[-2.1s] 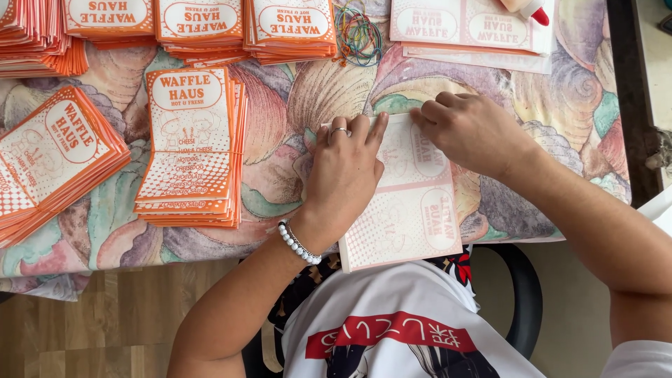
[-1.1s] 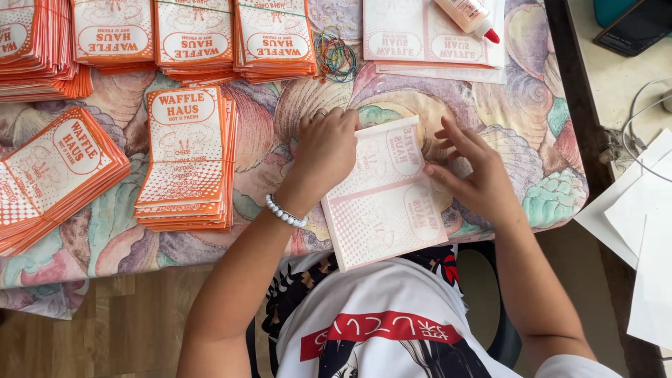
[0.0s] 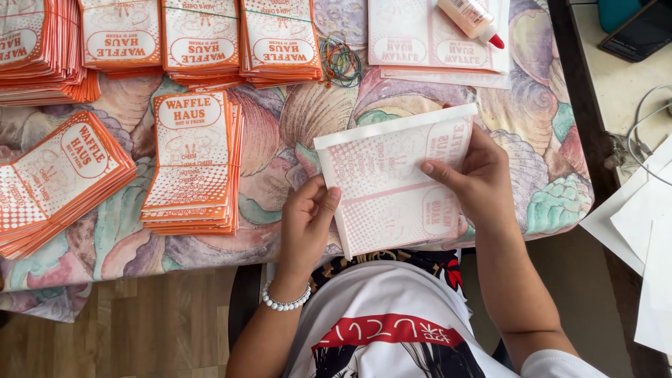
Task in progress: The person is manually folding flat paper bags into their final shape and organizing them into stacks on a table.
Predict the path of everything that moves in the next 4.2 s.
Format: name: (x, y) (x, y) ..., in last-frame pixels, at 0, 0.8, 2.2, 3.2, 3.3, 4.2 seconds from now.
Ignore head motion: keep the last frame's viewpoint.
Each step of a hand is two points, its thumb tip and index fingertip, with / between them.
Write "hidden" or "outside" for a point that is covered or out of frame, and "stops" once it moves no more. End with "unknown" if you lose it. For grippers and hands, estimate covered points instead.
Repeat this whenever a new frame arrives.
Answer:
orange and white Waffle Haus paper bag: (397, 183) (400, 178) (371, 185) (373, 195) (373, 197) (359, 204)
left hand: (335, 185)/(347, 180) (337, 192)/(347, 183) (325, 171)/(298, 141) (335, 189)/(339, 160) (337, 192)/(342, 172) (321, 184)/(318, 173)
right hand: (416, 166)/(437, 119) (433, 172)/(474, 101) (397, 173)/(412, 100) (415, 186)/(426, 175) (420, 180)/(428, 174) (410, 170)/(411, 162)

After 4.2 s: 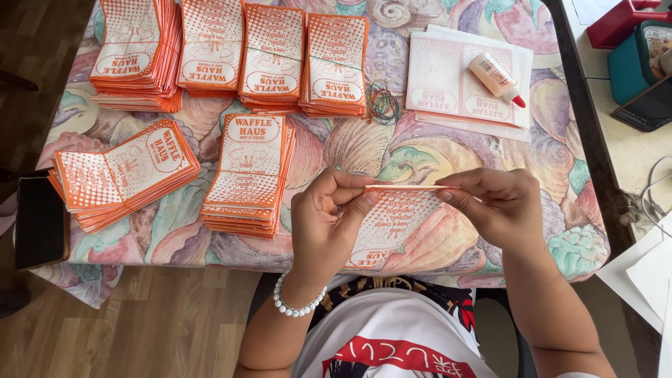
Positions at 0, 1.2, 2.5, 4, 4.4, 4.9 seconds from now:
orange and white Waffle Haus paper bag: (397, 215) (399, 177) (396, 178) (376, 126) (282, 93) (262, 122)
left hand: (370, 192)/(369, 183) (363, 199)/(370, 178) (361, 205)/(369, 178) (264, 180)/(277, 157) (252, 179)/(250, 179) (255, 173)/(247, 177)
right hand: (442, 194)/(443, 186) (393, 210)/(385, 210) (434, 169)/(431, 154) (414, 97)/(410, 90) (312, 57)/(311, 35) (285, 119)/(269, 51)

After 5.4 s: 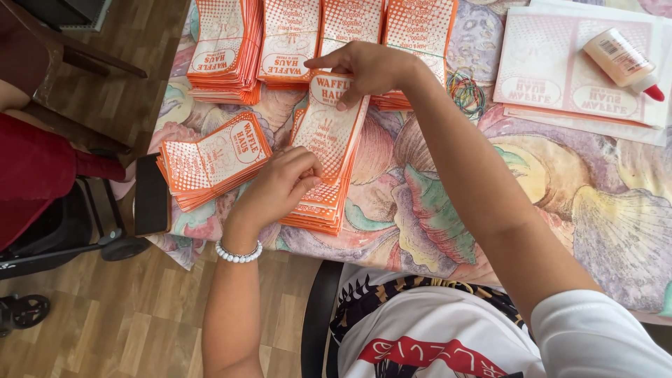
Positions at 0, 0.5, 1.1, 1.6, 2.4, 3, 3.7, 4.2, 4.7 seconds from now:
orange and white Waffle Haus paper bag: (327, 128) (313, 143) (311, 165) (305, 173) (305, 180) (306, 175) stops
bunch of unfolded printed paper sheets: (572, 66) (572, 66) (572, 66) (572, 66) (572, 66) (572, 66) (583, 55) (571, 60) (560, 58)
left hand: (318, 179)/(313, 180) (312, 172)/(310, 173) (352, 217)/(310, 192) (328, 214)/(311, 203) (328, 211)/(312, 220) (382, 270)/(356, 253) (542, 44)/(530, 55) (537, 95)/(547, 49) (516, 97)/(514, 100)
right hand: (345, 109)/(306, 66) (319, 126)/(286, 89) (299, 126)/(313, 104) (293, 140)/(320, 130) (300, 133)/(310, 135) (504, 94)/(503, 68) (534, 90)/(534, 88) (563, 66)/(577, 62) (581, 76)/(574, 83)

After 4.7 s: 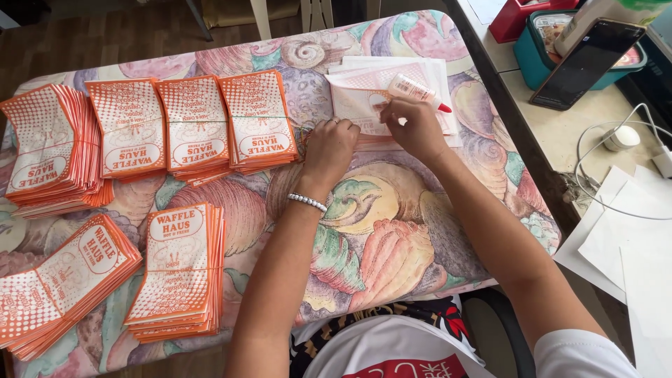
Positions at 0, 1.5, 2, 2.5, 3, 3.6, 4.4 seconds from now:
bunch of unfolded printed paper sheets: (373, 103) (364, 109) (360, 121) (359, 115) (352, 116) (328, 130) (315, 153)
glue bottle with red cap: (416, 93) (416, 93) (416, 93) (416, 92) (447, 116) stops
left hand: (353, 138)/(354, 140) (355, 124)/(340, 97) (343, 116)/(332, 121) (338, 108)/(340, 109) (323, 105)/(327, 110) (306, 141)/(310, 137) (269, 159)/(269, 158)
right hand: (385, 115)/(382, 122) (378, 116)/(379, 104) (373, 145)/(368, 119) (402, 107)/(423, 87) (560, 103)/(575, 89) (384, 135)/(412, 56) (455, 141)/(357, 98)

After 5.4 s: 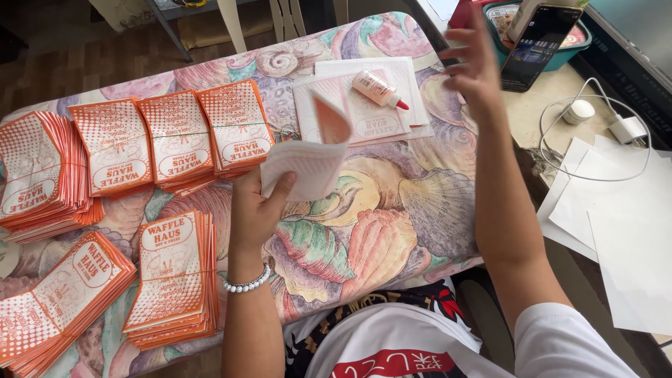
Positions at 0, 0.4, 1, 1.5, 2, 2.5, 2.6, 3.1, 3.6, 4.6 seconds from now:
bunch of unfolded printed paper sheets: (313, 152) (303, 154) (309, 146) (298, 142) (319, 168) (329, 172) (328, 180) (342, 183) (300, 153) (302, 145)
left hand: (292, 174)/(294, 167) (264, 164)/(264, 172) (272, 161)/(270, 155) (274, 164)/(273, 160) (296, 183)/(303, 184) (289, 181)/(292, 182) (288, 175)/(289, 173) (295, 178)/(296, 171) (253, 161)/(255, 161) (246, 158)/(247, 157)
right hand: (448, 81)/(474, 3) (340, 147)/(336, 121) (464, 89)/(483, 84) (475, 49)/(478, 54) (359, 177)/(324, 95) (361, 173)/(325, 91) (387, 124)/(357, 80) (510, 90)/(528, 66) (376, 153)/(347, 64) (363, 139)/(352, 88)

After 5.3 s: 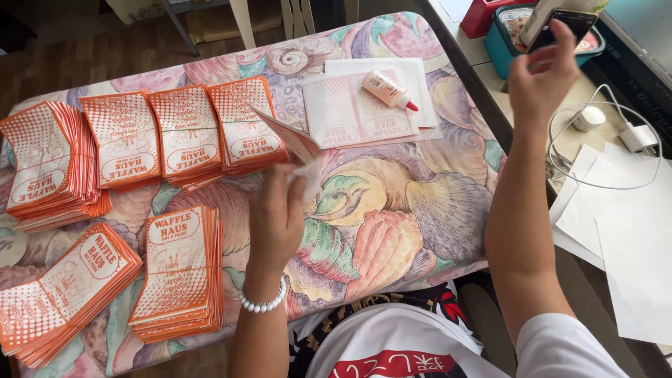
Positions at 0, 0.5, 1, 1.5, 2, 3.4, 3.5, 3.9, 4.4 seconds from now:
bunch of unfolded printed paper sheets: (297, 152) (360, 189) (361, 175) (361, 170) (360, 166) (384, 226) (384, 226) (383, 225) (364, 193)
left hand: (299, 178)/(300, 179) (313, 183)/(320, 166) (300, 188)/(301, 170) (295, 195)/(296, 182) (297, 188)/(301, 177) (315, 192)/(325, 187) (315, 192)/(324, 187) (315, 194)/(322, 190) (308, 186)/(313, 185)
right hand: (526, 60)/(546, 23) (411, 219)/(391, 118) (406, 176)/(431, 115) (405, 160)/(452, 103) (404, 157)/(445, 101) (369, 180)/(364, 175) (368, 181)/(363, 175) (374, 175)/(370, 174) (407, 178)/(431, 84)

